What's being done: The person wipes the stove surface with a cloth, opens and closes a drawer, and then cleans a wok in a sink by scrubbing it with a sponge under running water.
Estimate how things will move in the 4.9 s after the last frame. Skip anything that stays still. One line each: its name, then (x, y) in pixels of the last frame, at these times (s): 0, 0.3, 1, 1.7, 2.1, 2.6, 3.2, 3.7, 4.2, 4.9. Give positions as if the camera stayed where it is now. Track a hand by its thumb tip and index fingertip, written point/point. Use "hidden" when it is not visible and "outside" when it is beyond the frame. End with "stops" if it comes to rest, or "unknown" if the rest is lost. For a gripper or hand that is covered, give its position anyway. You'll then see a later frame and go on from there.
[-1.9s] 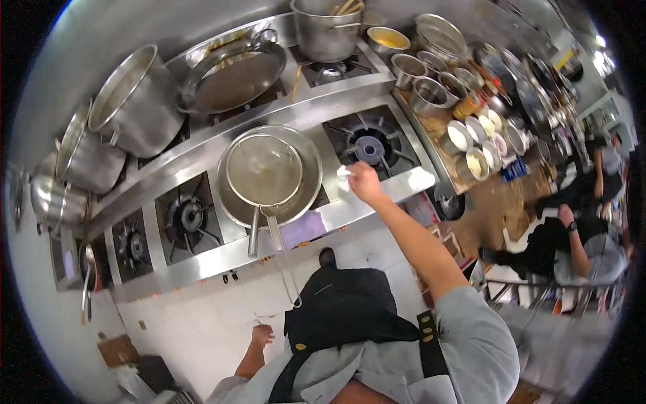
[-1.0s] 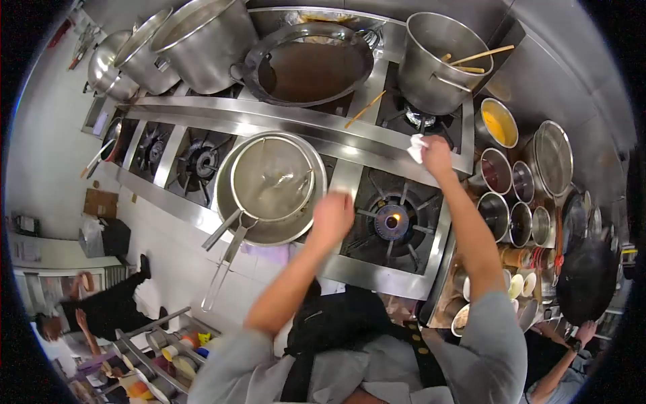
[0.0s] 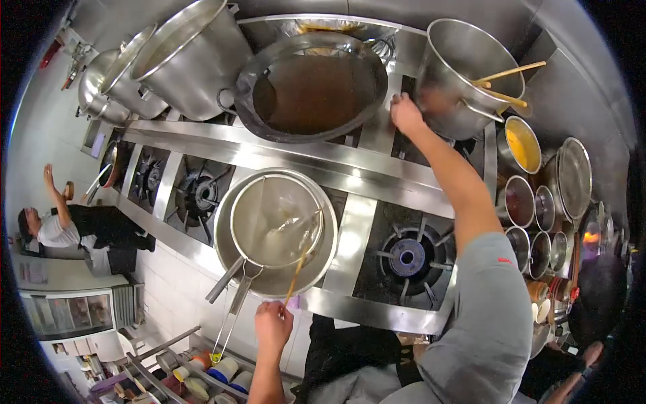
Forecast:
white paper towel: (395, 104) (389, 104) (383, 169) (389, 198) (392, 215) (431, 203) (466, 197) (414, 189) (371, 306) (230, 294)
thin wooden chopstick: (297, 273) (335, 293) (374, 272) (277, 298) (194, 261) hidden hidden hidden hidden hidden
left hand: (284, 307)/(282, 306) (287, 309)/(284, 307) (365, 296)/(362, 289) (246, 316)/(246, 311) (175, 245)/(177, 245) (216, 228)/(219, 216) (284, 367)/(288, 362) (174, 250)/(172, 246) (209, 320)/(214, 317) (186, 232)/(190, 228)
right hand: (395, 114)/(394, 109) (395, 98)/(396, 95) (384, 180)/(378, 163) (460, 195)/(458, 188) (396, 217)/(393, 206) (419, 203)/(424, 201) (471, 189)/(468, 188) (421, 188)/(415, 184) (376, 298)/(374, 299) (231, 296)/(231, 292)

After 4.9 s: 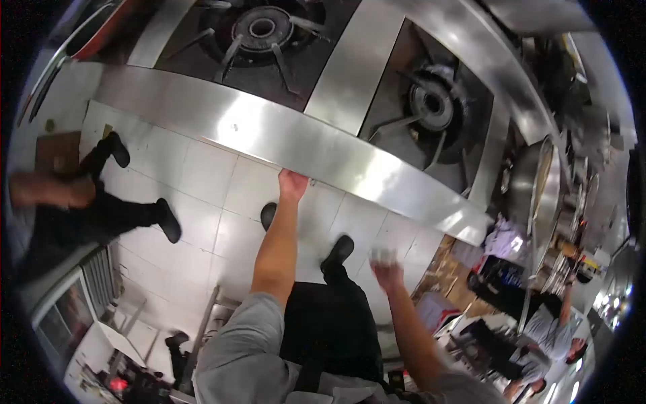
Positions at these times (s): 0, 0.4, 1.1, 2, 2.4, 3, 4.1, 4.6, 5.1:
white paper towel: (383, 257) (360, 211) hidden hidden hidden (375, 259) (585, 253) hidden hidden
steel drip tray drawer: (273, 166) (278, 173) (264, 198) hidden hidden hidden (283, 186) stops
long wooden stick: (609, 150) (609, 150) (609, 150) (609, 150) (609, 150) (609, 150) (609, 150) (609, 148) (567, 159)
left hand: (289, 156)/(298, 150) (277, 169)/(288, 164) (245, 230)/(260, 226) (276, 189)/(291, 184) (295, 186)/(298, 179) (304, 191)/(315, 188) (589, 255)/(584, 235) (358, 345)/(350, 338) (301, 331)/(297, 328)
right hand: (388, 259)/(386, 253) (370, 206)/(370, 194) (337, 257)/(333, 246) (366, 219)/(360, 207) (366, 212)/(359, 203) (380, 252)/(383, 244) (596, 271)/(620, 228) unknown

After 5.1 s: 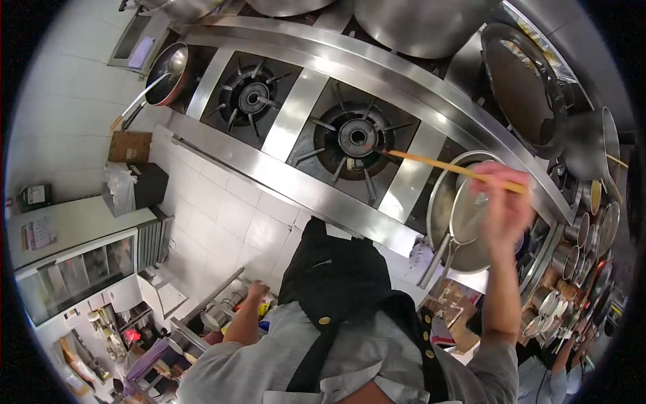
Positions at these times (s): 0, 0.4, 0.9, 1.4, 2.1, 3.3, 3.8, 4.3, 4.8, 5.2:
white paper towel: hidden hidden hidden hidden (304, 253) (293, 238) (323, 287) (357, 338) (447, 362) (462, 349)
thin wooden chopstick: hidden hidden hidden hidden hidden (313, 208) (333, 287) (371, 316) (518, 308) (592, 174)
steel drip tray drawer: (257, 183) (257, 183) hidden hidden (240, 180) (241, 186) hidden hidden hidden hidden
long wooden stick: (456, 170) (328, 155) (580, 238) hidden hidden hidden hidden hidden (604, 141) (604, 141)
left hand: (268, 288)/(268, 287) (257, 281)/(254, 276) (264, 269)/(266, 264) (268, 264)/(263, 257) (274, 188)/(273, 191) (270, 211)/(268, 205) (291, 179)/(291, 168) (356, 331)/(357, 329) (502, 345)/(502, 342) (593, 216)/(590, 210)
right hand: (495, 178)/(500, 173) (362, 167)/(367, 164) (601, 297)/(601, 291) unknown

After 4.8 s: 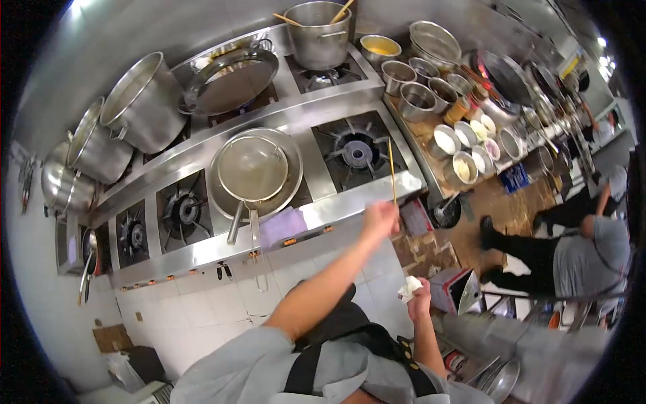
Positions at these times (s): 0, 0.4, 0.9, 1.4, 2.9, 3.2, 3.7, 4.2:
white paper towel: (409, 289) (416, 264) (368, 137) (343, 92) (405, 166) (393, 142) (319, 199) (328, 200)
thin wooden chopstick: (392, 174) (312, 44) (279, 90) stops
left hand: (398, 209)/(397, 208) (304, 56)/(302, 59) (293, 92)/(285, 95) (342, 240)/(341, 247) (331, 319)/(331, 324) (336, 327)/(336, 331) (366, 357)/(364, 359) (311, 276)/(304, 268)
right hand: (414, 286)/(418, 275) (414, 268)/(423, 257) (373, 141)/(372, 129) (350, 90)/(347, 88) (410, 162)/(411, 163) (396, 144)/(395, 141) (324, 195)/(318, 192) (331, 198)/(323, 193)

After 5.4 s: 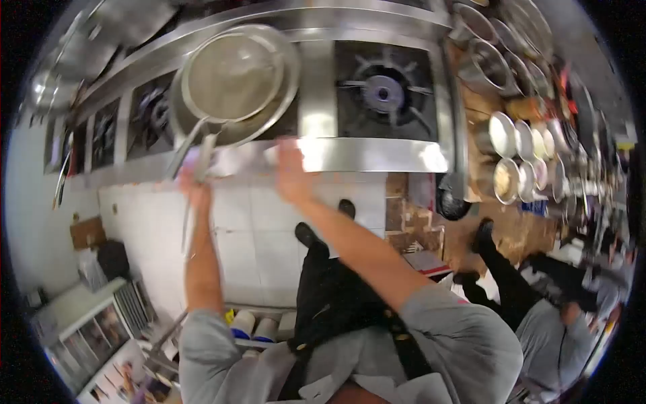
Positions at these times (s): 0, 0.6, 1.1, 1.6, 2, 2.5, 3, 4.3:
white paper towel: (273, 155) (367, 198) (433, 231) (439, 142) (267, 248) (121, 300) (99, 282) hidden
lilac cleaning cloth: (227, 162) (436, 156) (285, 149) (272, 158) stops
left hand: (207, 170)/(203, 161) (441, 173)/(446, 157) (308, 177)/(297, 146) (288, 316)/(297, 306) (249, 298)/(235, 278) (122, 300)/(116, 293) (97, 280)/(99, 278) (106, 253)/(110, 248)
right hand: (284, 163)/(287, 142) (421, 215)/(424, 203) (435, 233)/(440, 224) (433, 152)/(436, 138) (273, 246)/(267, 235) (122, 304)/(118, 297) (98, 282)/(96, 283) (68, 222)/(69, 215)

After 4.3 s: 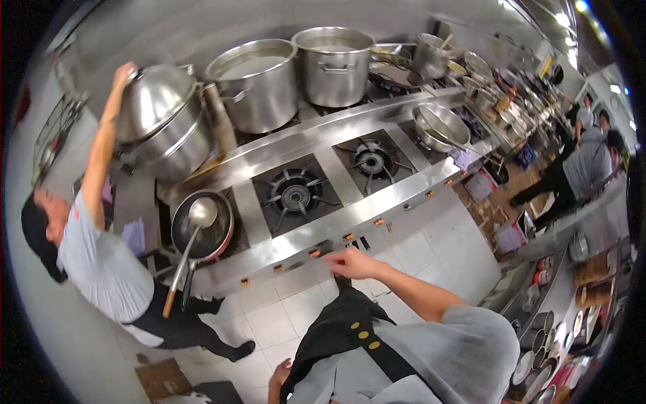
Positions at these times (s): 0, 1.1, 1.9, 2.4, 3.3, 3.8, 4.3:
left hand: (295, 361)/(291, 358) (319, 297)/(318, 291) (385, 304)/(369, 306) (345, 348)/(336, 341) (153, 376)/(159, 376) (77, 274)/(73, 272) (93, 201)/(95, 201)
right hand: (332, 266)/(325, 260) (408, 228)/(403, 224) (426, 242)/(427, 244) (297, 329)/(298, 333) (100, 262)/(100, 260) (99, 256)/(99, 257) (93, 295)/(96, 295)

